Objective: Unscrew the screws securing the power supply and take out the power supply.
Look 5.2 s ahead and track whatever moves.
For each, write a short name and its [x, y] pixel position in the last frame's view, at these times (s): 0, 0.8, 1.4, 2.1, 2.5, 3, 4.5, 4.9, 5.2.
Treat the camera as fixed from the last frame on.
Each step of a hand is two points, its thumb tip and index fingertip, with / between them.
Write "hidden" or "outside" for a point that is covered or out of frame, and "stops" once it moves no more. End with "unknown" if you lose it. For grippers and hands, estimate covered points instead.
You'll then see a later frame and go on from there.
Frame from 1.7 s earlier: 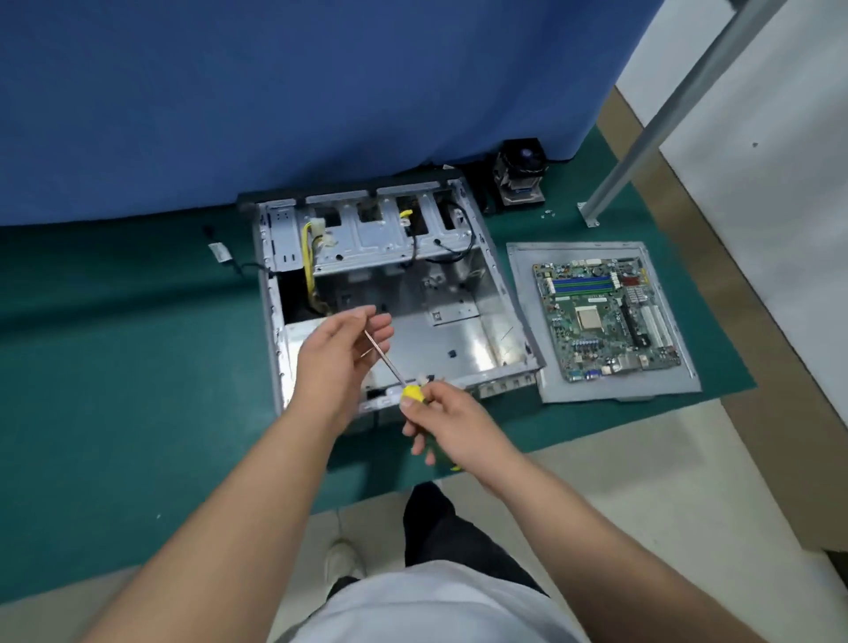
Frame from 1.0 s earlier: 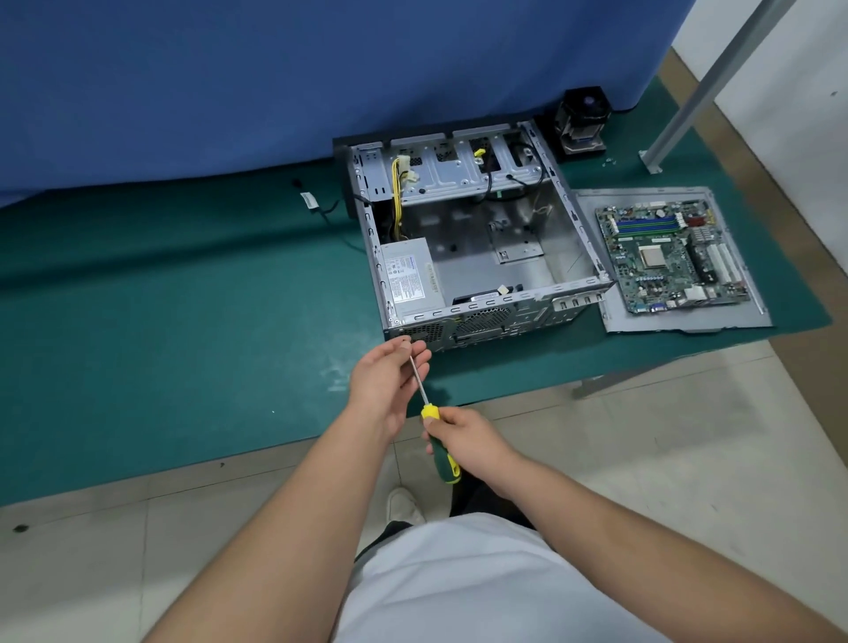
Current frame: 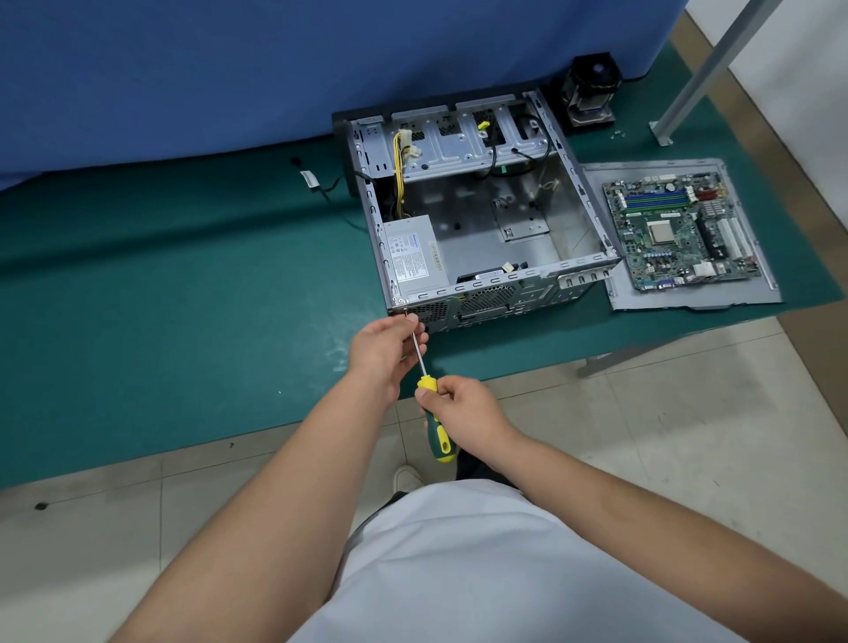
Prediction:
green and yellow screwdriver: [428, 384] [423, 386] [423, 387] [427, 385] [424, 389] [430, 389] [637, 151] [642, 121] [636, 121]
left hand: [415, 321]/[411, 323] [407, 344]/[418, 335] [412, 354]/[423, 349] [411, 332]/[418, 329] [413, 313]/[406, 318] [409, 313]/[407, 318] [548, 129]/[541, 115] [523, 117]/[509, 92] [519, 122]/[507, 98]
right hand: [419, 388]/[433, 412] [414, 396]/[401, 417] [423, 395]/[403, 414] [415, 399]/[409, 412] [424, 397]/[414, 411] [417, 401]/[433, 404] [615, 161]/[612, 163] [626, 135]/[624, 141] [623, 132]/[626, 139]

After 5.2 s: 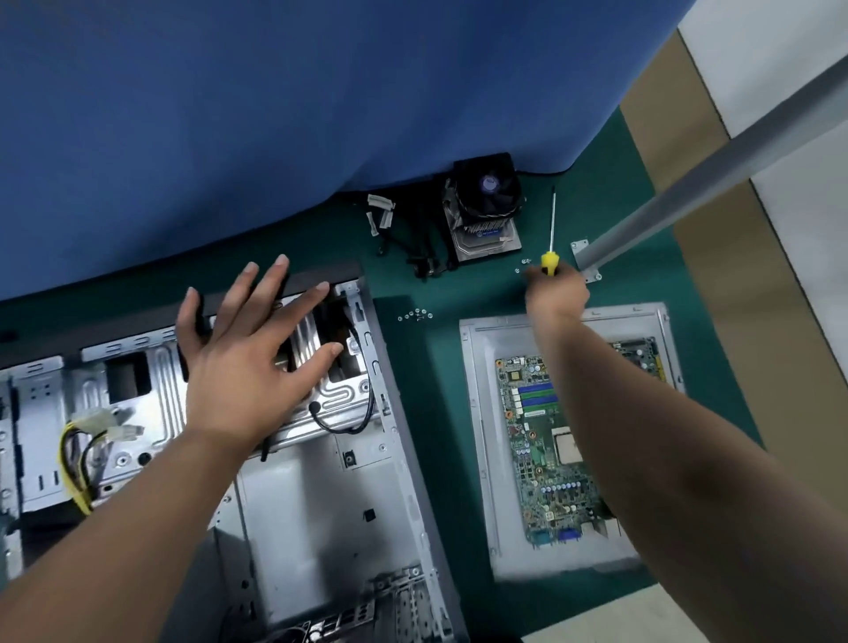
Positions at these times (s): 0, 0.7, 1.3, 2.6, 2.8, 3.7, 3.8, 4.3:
green and yellow screwdriver: [550, 261] [466, 311] [441, 306] [494, 381] [480, 413] [467, 441] stops
left hand: [330, 342]/[316, 287] [326, 336]/[311, 284] [325, 335]/[311, 286] [321, 331]/[311, 284] [318, 339]/[317, 289] [165, 635]/[156, 562] [166, 632]/[159, 563] outside
right hand: [534, 269]/[536, 285] [448, 317]/[452, 323] [440, 314]/[441, 312] [484, 382]/[493, 384] [477, 417]/[483, 410] [477, 441]/[487, 410] [467, 451]/[471, 420] outside

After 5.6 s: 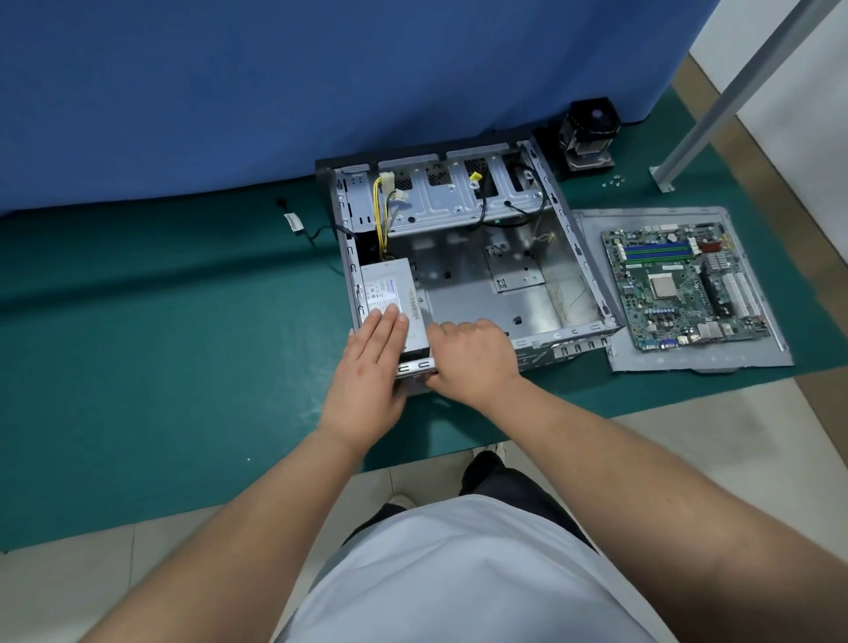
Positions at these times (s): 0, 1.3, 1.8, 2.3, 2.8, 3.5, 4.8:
grey power supply with yellow cables: [394, 305] [402, 307] [399, 309] [391, 294] [388, 296] [387, 293] [509, 193]
left hand: [398, 380]/[399, 321] [396, 284]/[380, 256] [404, 353]/[398, 259] [399, 323]/[387, 252] [365, 259]/[350, 223] [361, 245]/[351, 215] [536, 255]/[469, 174]
right hand: [421, 375]/[443, 342] [385, 231]/[389, 238] [420, 278]/[416, 276] [402, 272]/[405, 265] [401, 352]/[398, 289] [412, 337]/[402, 289] [508, 180]/[526, 167]

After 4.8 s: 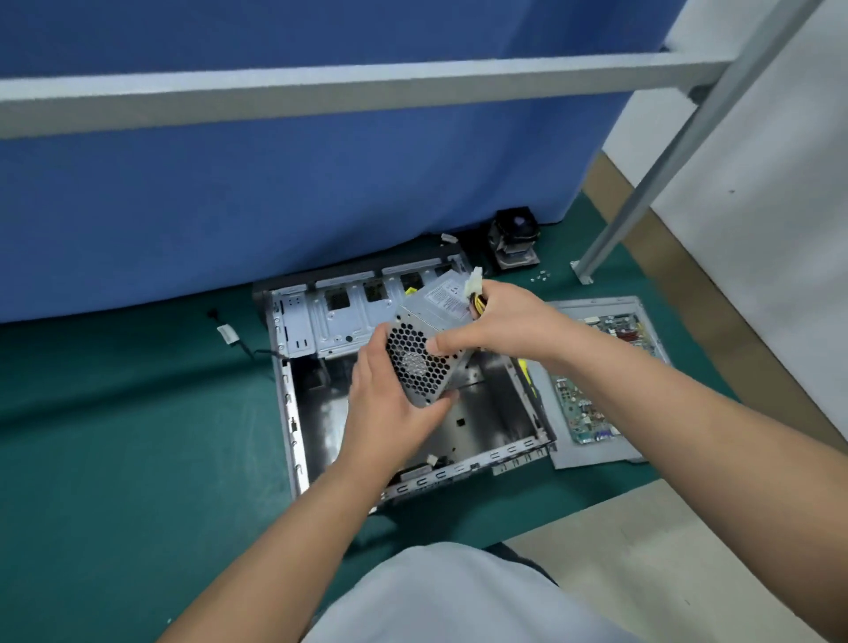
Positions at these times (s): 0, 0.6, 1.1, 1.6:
grey power supply with yellow cables: [432, 337] [582, 284] [633, 340] [615, 368]
left hand: [460, 397]/[393, 321] [575, 286]/[534, 277] [630, 330]/[573, 330] [607, 376]/[582, 364]
right hand: [424, 345]/[446, 313] [638, 270]/[619, 274] [662, 349]/[663, 331] [642, 366]/[651, 350]

